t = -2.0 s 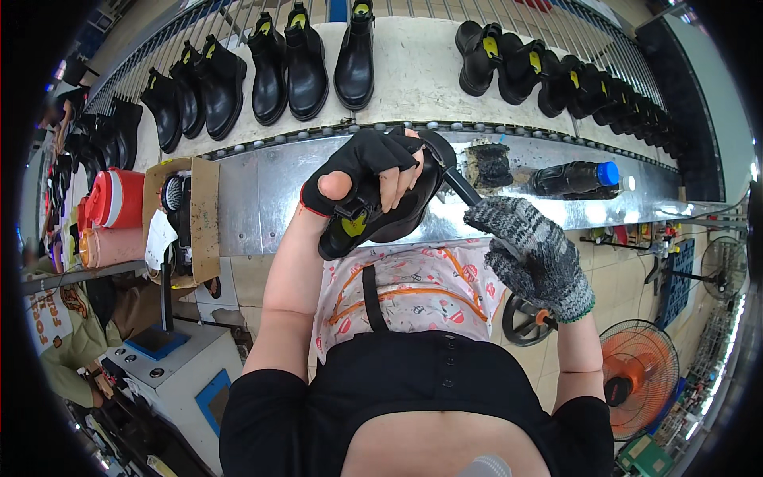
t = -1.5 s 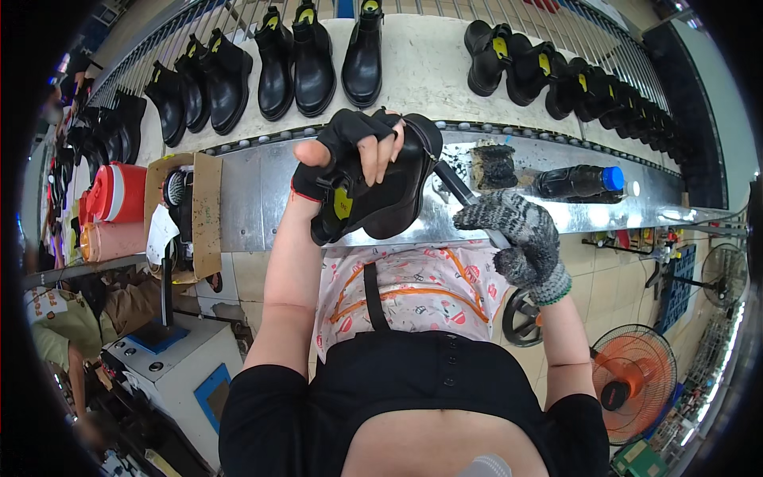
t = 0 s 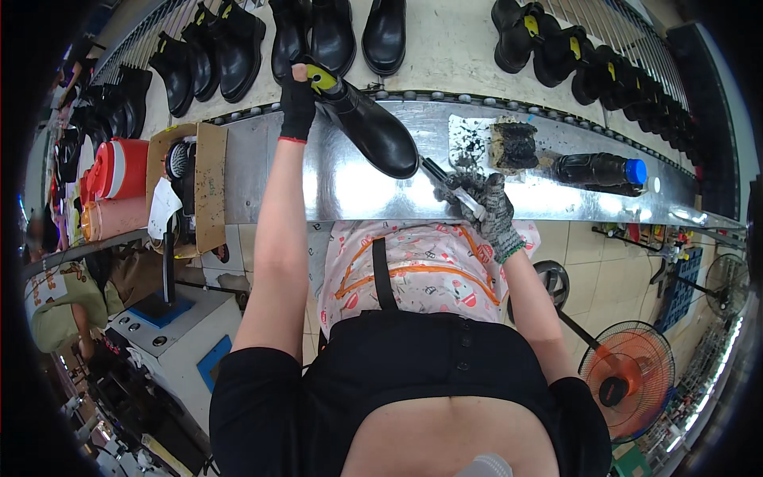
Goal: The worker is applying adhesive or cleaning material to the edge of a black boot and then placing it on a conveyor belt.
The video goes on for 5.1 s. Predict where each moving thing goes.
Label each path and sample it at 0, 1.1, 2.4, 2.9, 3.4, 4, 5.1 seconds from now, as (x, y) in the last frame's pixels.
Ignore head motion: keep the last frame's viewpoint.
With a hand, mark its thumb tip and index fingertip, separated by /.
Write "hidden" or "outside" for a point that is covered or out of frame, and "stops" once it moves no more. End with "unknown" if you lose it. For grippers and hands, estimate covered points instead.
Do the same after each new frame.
black ankle boot: (364, 123) (414, 153) (422, 159) (422, 154) (464, 86) (501, 34) (501, 34)
black ankle boot: (385, 32) (385, 32) (385, 32) (385, 32) (385, 32) (424, 19) (375, 123)
syringe applicator with black liquid: (453, 187) (479, 177) (485, 241) (492, 244) (515, 207) stops
left hand: (294, 60)/(318, 63) (396, 170)/(347, 150) (414, 215)/(400, 190) (405, 195)/(408, 178) (441, 102)/(441, 90) (478, 36)/(439, 5) (402, 167)/(378, 136)
right hand: (494, 171)/(456, 178) (502, 172)/(477, 172) (496, 264)/(486, 248) (510, 269)/(491, 256) (502, 205)/(508, 197) (497, 210)/(502, 199) (500, 200)/(504, 194)

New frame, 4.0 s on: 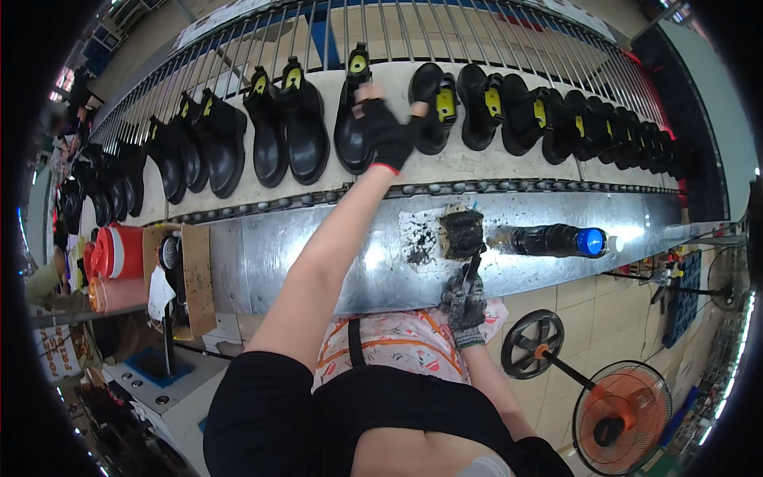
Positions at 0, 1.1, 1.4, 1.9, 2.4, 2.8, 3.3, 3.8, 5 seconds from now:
black ankle boot: (354, 117) (323, 230) (319, 241) (319, 241) (319, 241) (319, 241) (327, 237) (318, 239) (338, 258)
syringe applicator with black liquid: (471, 274) (475, 274) (474, 270) (471, 274) (471, 275) (477, 270) (457, 283) (459, 286) (405, 257)
left hand: (422, 111)/(379, 85) (351, 270)/(323, 248) (441, 185)/(439, 176) (464, 160)/(461, 157) (462, 182)/(452, 166) (404, 311)/(406, 277) (314, 153)/(342, 179) (249, 191)/(291, 226) (272, 220)/(326, 254)
right hand: (459, 284)/(464, 271) (461, 275)/(465, 268) (464, 275)/(466, 266) (467, 276)/(463, 267) (460, 278)/(462, 270) (464, 276)/(466, 266) (450, 295)/(467, 273) (459, 299)/(462, 288) (420, 331)/(421, 278)

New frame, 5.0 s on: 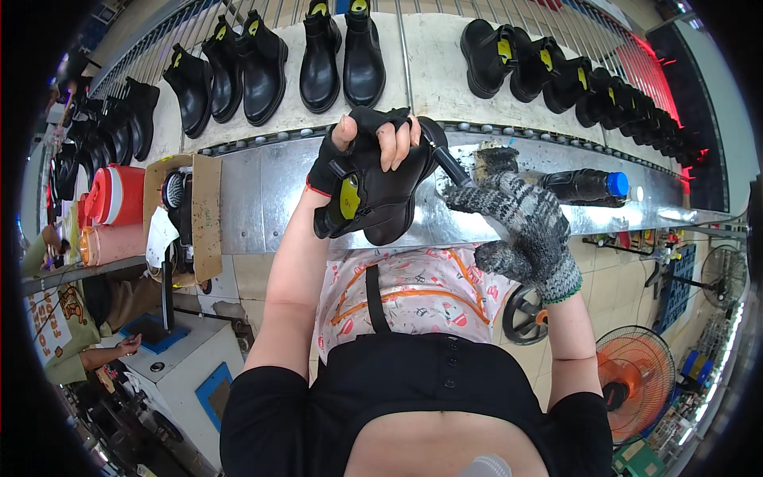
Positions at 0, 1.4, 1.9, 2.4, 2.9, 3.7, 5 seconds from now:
black ankle boot: (379, 185) (329, 165) (337, 158) (359, 152) (357, 156) (387, 206) (411, 199)
syringe applicator with black liquid: (460, 179) (400, 199) (427, 219) (442, 219) (460, 216) (460, 217) (484, 271)
left hand: (334, 118)/(380, 169) (238, 120)/(290, 137) (244, 101)/(297, 111) (306, 86)/(324, 88) (310, 102)/(304, 98) (360, 240)/(327, 214) (403, 236)/(401, 218)
right hand: (475, 258)/(476, 202) (419, 226)/(405, 213) (443, 224)/(425, 225) (490, 196)/(443, 208) (512, 195)/(464, 207) (463, 220)/(454, 213) (506, 294)/(483, 281)

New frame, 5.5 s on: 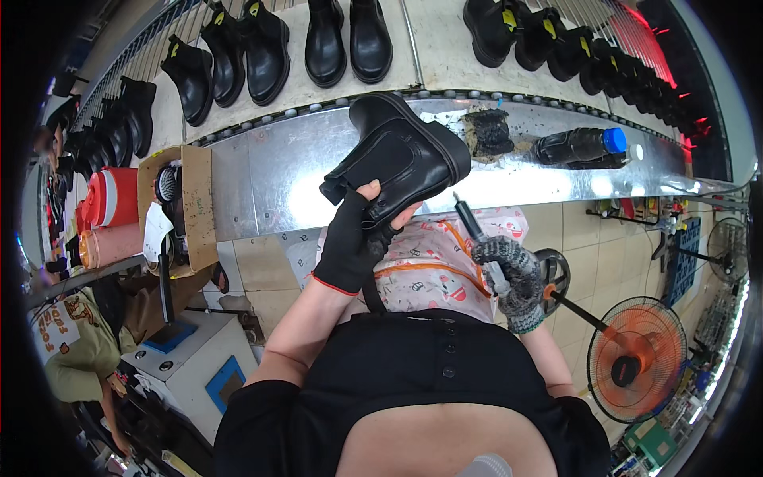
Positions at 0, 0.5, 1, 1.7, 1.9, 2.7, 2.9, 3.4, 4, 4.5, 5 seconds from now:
black ankle boot: (397, 157) (428, 63) (442, 20) (452, 27) stops
black ankle boot: (370, 39) (370, 39) (370, 39) (375, 42) (370, 84) (346, 160) (337, 148) (336, 165) (342, 168) (334, 167) (306, 149)
syringe applicator with black liquid: (478, 240) (493, 188) (484, 192) (468, 190) (478, 190) (483, 201) (488, 197) (499, 161) (446, 160) (441, 162) (398, 169)
left hand: (374, 183)/(393, 176) (413, 69)/(416, 65) (452, 18)/(417, 7) (376, 51)/(348, 41) (363, 100)/(345, 86) (336, 63)/(364, 103) (273, 88)/(334, 119) (253, 167)/(340, 169) (252, 175)/(346, 179) (241, 169)/(333, 169) (206, 134)/(276, 135)
right hand: (492, 266)/(477, 251) (483, 189)/(490, 174) (471, 192)/(471, 180) (458, 198)/(466, 179) (471, 188)/(472, 182) (488, 206)/(495, 189) (491, 206)/(500, 187) (507, 203)/(503, 178) (458, 244)/(454, 179) (457, 237)/(446, 181) (416, 215)/(398, 185)

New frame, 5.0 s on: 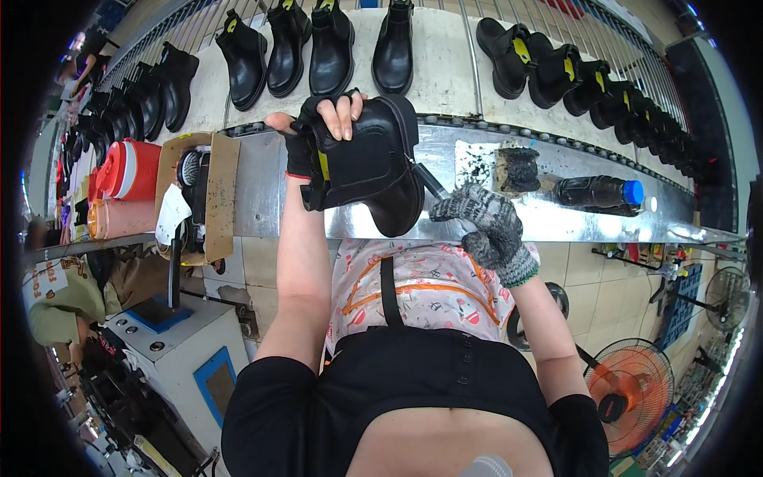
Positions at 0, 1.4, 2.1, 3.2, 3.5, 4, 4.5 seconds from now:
black ankle boot: (364, 165) (367, 150) (392, 169) (405, 195) (410, 195) (417, 187) (409, 171)
syringe applicator with black liquid: (441, 194) (454, 216) (482, 199) (458, 227) (467, 244) (489, 262) (497, 254)
left hand: (254, 126)/(329, 141) (298, 91)/(312, 88) (365, 149)/(319, 139) (392, 251)/(382, 216) (406, 253)/(399, 220) (411, 231)/(411, 214) (386, 206)/(399, 191)
right hand: (450, 241)/(439, 210) (494, 203)/(456, 210) (488, 198)/(482, 196) (469, 239)/(458, 228) (478, 262)/(469, 249) (502, 294)/(488, 277) (505, 265)/(503, 241)

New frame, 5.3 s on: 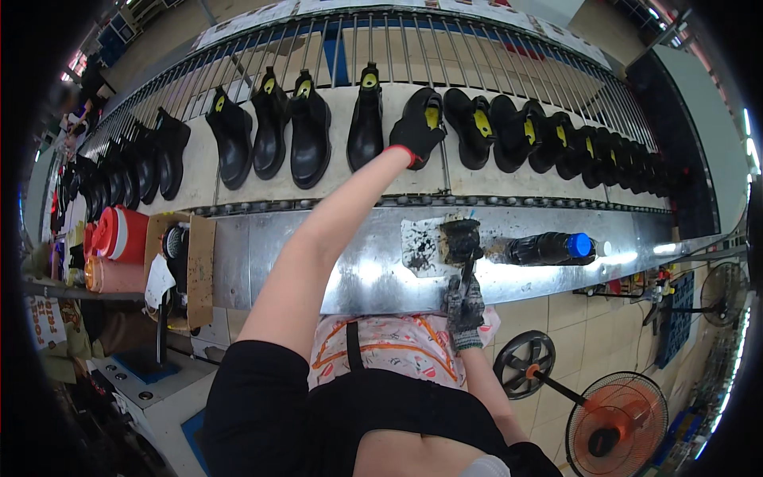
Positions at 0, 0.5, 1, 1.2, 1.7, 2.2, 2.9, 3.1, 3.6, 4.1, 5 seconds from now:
black ankle boot: (365, 122) (367, 119) (338, 212) (335, 243) (327, 260) (315, 274) (316, 275) (316, 275) (309, 265) (293, 246) (303, 234)
syringe applicator with black liquid: (466, 277) (464, 278) (470, 270) (463, 288) (453, 298) (459, 284) (397, 268) (397, 267) (381, 262) (349, 255) (381, 290)
left hand: (436, 125)/(418, 99) (382, 144)/(353, 123) (342, 247)/(320, 212) (340, 275)/(322, 244) (336, 173)/(351, 209) (268, 213)/(304, 258) (275, 216)/(314, 262) (277, 213)/(315, 264) (259, 200)/(296, 247) (229, 188)/(262, 222) (233, 176)/(266, 195)
right hand: (456, 288)/(462, 273) (452, 288)/(461, 271) (459, 279)/(465, 268) (453, 292)/(473, 273) (455, 305)/(467, 284) (457, 301)/(458, 287) (402, 326)/(393, 285) (400, 325)/(393, 283) (389, 304)/(382, 279) (358, 290)/(351, 270) (393, 293)/(382, 296)

